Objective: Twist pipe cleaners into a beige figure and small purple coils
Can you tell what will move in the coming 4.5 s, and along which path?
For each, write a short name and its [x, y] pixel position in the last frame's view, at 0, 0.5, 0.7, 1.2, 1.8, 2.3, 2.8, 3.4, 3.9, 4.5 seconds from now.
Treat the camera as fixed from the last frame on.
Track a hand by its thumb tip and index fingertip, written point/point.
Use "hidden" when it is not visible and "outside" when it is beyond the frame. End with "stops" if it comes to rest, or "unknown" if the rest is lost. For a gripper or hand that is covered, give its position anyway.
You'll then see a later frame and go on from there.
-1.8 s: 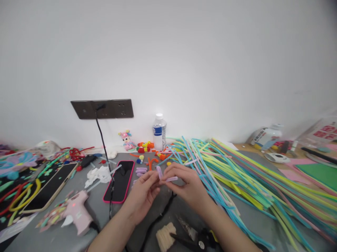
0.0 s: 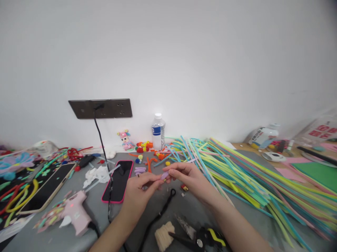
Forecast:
short purple pipe cleaner: [165, 176] [159, 175] [157, 175] [160, 180] [157, 174] [156, 176] [155, 176] [141, 180] [137, 204] [137, 201]
left hand: [163, 181]/[165, 182] [160, 174]/[159, 175] [158, 176]/[158, 172] [163, 178]/[163, 180] [160, 173]/[156, 173] [161, 176]/[157, 177] [161, 175]/[158, 179] [143, 182]/[140, 184] [136, 213]/[140, 208] [133, 211]/[138, 197]
right hand: [168, 171]/[163, 174] [167, 178]/[169, 179] [165, 183]/[168, 185] [168, 194]/[169, 191] [164, 175]/[163, 173] [163, 177]/[162, 179] [163, 177]/[161, 179] [171, 166]/[165, 157] [175, 162]/[168, 156] [175, 163]/[167, 157]

